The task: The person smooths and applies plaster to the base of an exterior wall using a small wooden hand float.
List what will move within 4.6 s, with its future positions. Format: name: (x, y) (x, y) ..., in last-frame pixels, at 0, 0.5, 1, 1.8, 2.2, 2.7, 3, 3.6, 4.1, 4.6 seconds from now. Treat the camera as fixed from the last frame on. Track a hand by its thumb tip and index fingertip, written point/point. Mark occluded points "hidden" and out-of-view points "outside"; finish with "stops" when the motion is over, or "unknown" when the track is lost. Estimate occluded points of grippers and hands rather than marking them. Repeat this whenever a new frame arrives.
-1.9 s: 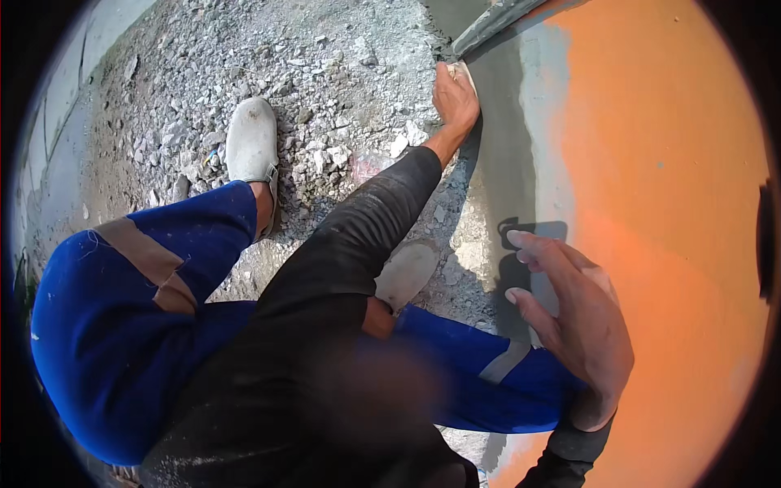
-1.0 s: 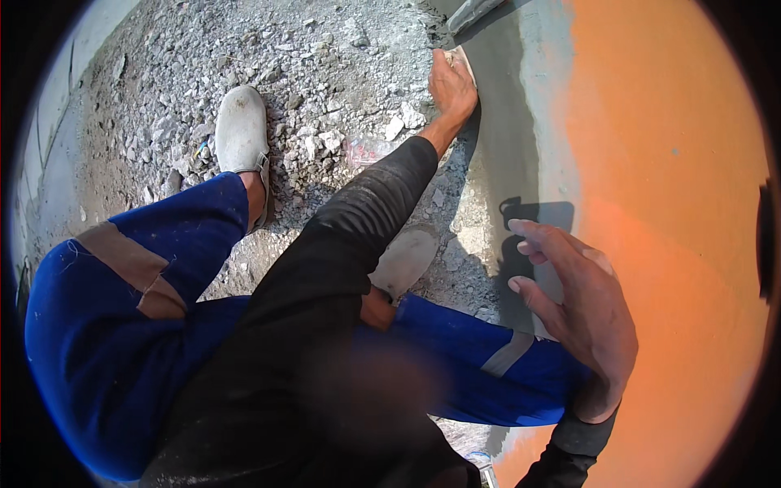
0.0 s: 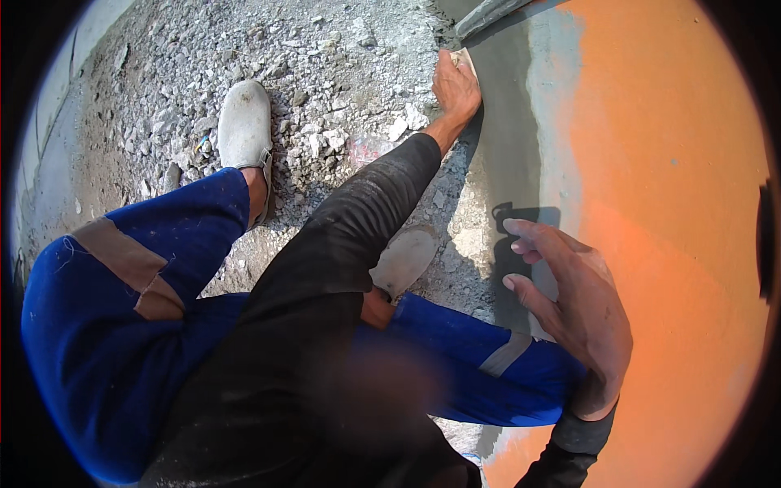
small beige hand float: (463, 66) (476, 70) (477, 62) (488, 74) (473, 82) (497, 74) (496, 78) (479, 77) (516, 101) (503, 128)
left hand: (464, 66)/(455, 62) (472, 62)/(462, 62) (475, 56)/(467, 62) (487, 68)/(478, 69) (471, 77)/(463, 78) (494, 69)/(486, 69) (493, 81)/(484, 80) (477, 68)/(472, 70) (517, 94)/(509, 93) (506, 119)/(500, 115)
right hand: (516, 278)/(517, 226) (516, 288)/(518, 232) (511, 287)/(514, 227) (515, 279)/(515, 218) (512, 278)/(512, 216) (517, 289)/(517, 225) (518, 281)/(518, 219) (508, 276)/(508, 214) (517, 297)/(518, 233) (516, 287)/(518, 226)

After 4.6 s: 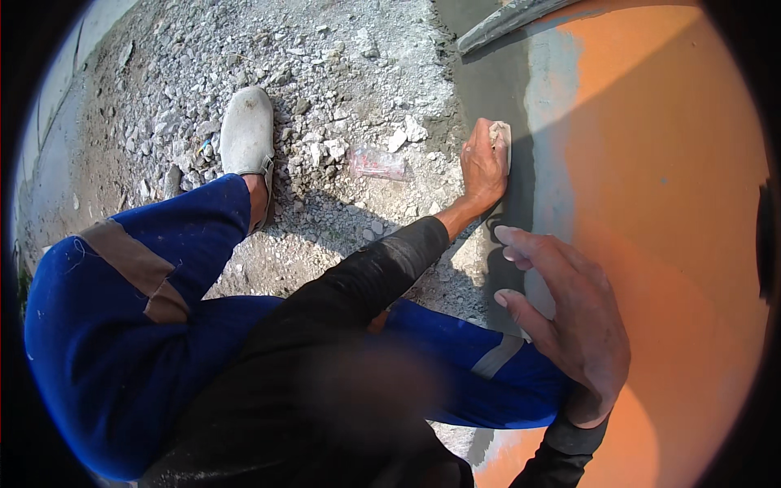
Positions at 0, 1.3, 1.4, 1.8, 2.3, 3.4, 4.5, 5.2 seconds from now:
small beige hand float: (499, 142) (484, 158) (480, 103) (489, 162) (499, 106) (508, 68) (507, 62) (468, 85)
left hand: (502, 132)/(497, 129) (484, 150)/(479, 147) (478, 96)/(472, 97) (485, 152)/(481, 149) (500, 98)/(494, 94) (495, 76)/(500, 61) (496, 77)/(504, 54) (462, 91)/(465, 76)
right hand: (508, 297)/(511, 239) (525, 309)/(534, 254) (525, 322)/(535, 268) (519, 308)/(525, 247) (516, 307)/(521, 249) (513, 311)/(520, 255) (515, 311)/(523, 256) (515, 306)/(523, 247)

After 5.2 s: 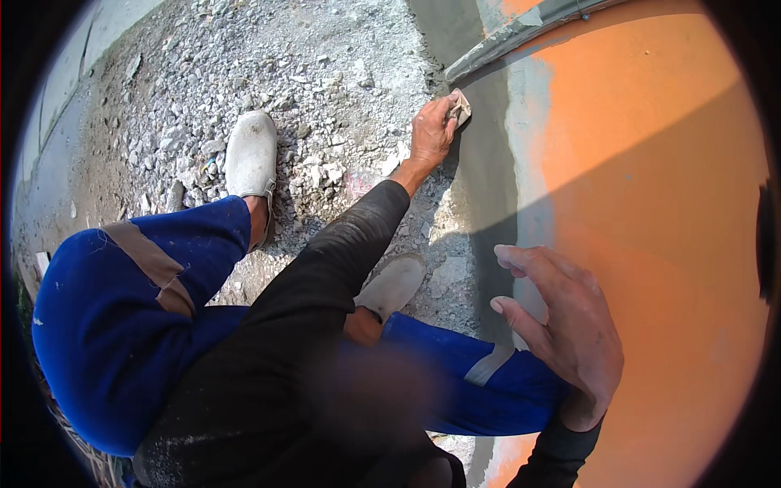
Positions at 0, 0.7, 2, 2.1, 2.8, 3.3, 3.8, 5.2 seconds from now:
small beige hand float: (458, 109) (490, 84) (475, 90) (477, 89) (461, 105) (460, 111) (448, 111) (506, 134)
left hand: (452, 115)/(455, 100) (477, 100)/(481, 88) (465, 105)/(466, 94) (468, 103)/(469, 91) (459, 110)/(459, 100) (459, 117)/(458, 106) (449, 106)/(446, 103) (493, 115)/(486, 114)
right hand: (503, 305)/(508, 251) (499, 316)/(501, 265) (501, 318)/(504, 265) (500, 315)/(503, 262) (504, 314)/(509, 263) (499, 315)/(503, 262) stops

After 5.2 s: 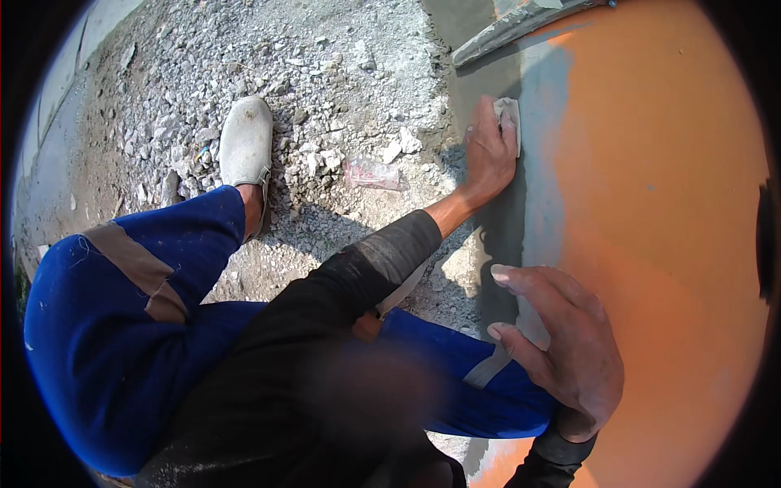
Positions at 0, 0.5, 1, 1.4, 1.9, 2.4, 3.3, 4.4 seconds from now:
small beige hand float: (508, 123) (481, 78) (505, 122) (515, 161) (488, 180) (475, 171) (449, 98) (481, 126)
left hand: (494, 103)/(487, 102) (481, 73)/(474, 75) (500, 110)/(490, 108) (508, 143)/(503, 140) (487, 166)/(483, 160) (470, 160)/(465, 153) (450, 101)/(442, 98) (480, 126)/(472, 121)

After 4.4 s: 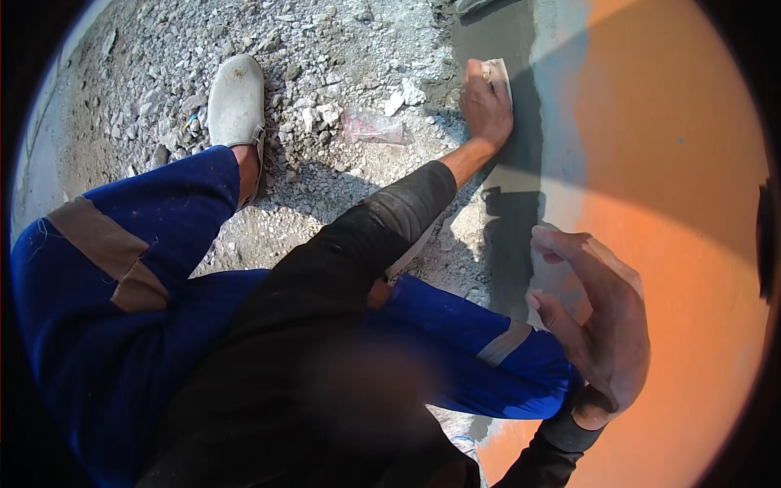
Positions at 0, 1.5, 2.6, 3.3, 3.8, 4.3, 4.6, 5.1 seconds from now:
small beige hand float: (497, 79) (519, 119) (512, 94) (526, 123) (519, 129) (521, 126) (483, 74) (472, 66)
left hand: (495, 79)/(487, 74) (519, 110)/(512, 105) (515, 100)/(505, 94) (525, 123)/(515, 111) (522, 125)/(515, 118) (518, 114)/(511, 109) (485, 72)/(476, 68) (471, 65)/(461, 62)
right hand: (530, 303)/(547, 234) (522, 291)/(540, 217) (524, 293)/(541, 221) (523, 298)/(534, 234) (459, 330)/(466, 291) (453, 321)/(460, 279) (479, 286)/(479, 232) (485, 291)/(488, 235)

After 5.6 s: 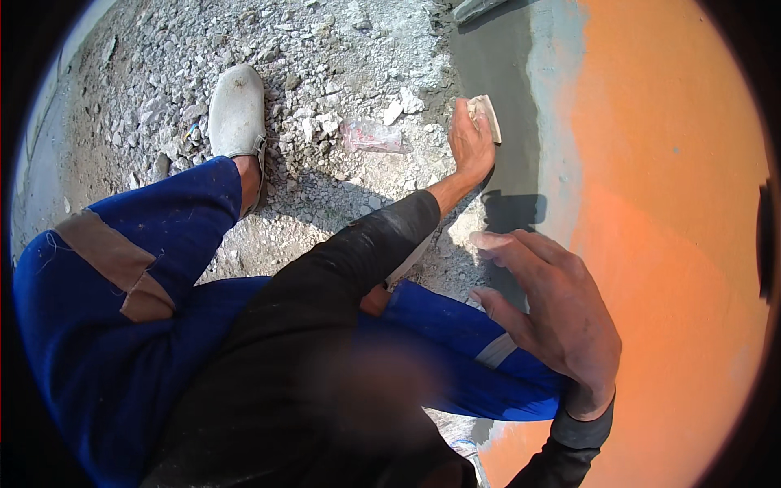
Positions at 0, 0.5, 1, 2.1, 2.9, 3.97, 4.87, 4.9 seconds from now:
small beige hand float: (484, 118) (499, 97) (479, 56) (492, 43) (484, 161) (459, 113) (500, 296) (498, 285)
left hand: (482, 112)/(475, 108) (501, 93)/(495, 86) (477, 57)/(475, 44) (482, 35)/(476, 33) (486, 155)/(475, 150) (463, 112)/(450, 110) (324, 205)/(333, 191) (317, 195)/(326, 179)
right hand: (486, 296)/(488, 245) (482, 297)/(483, 240) (482, 292)/(482, 233) (488, 302)/(490, 243) (528, 276)/(540, 217) (452, 127)/(441, 113) (509, 300)/(506, 297) (505, 288)/(502, 285)

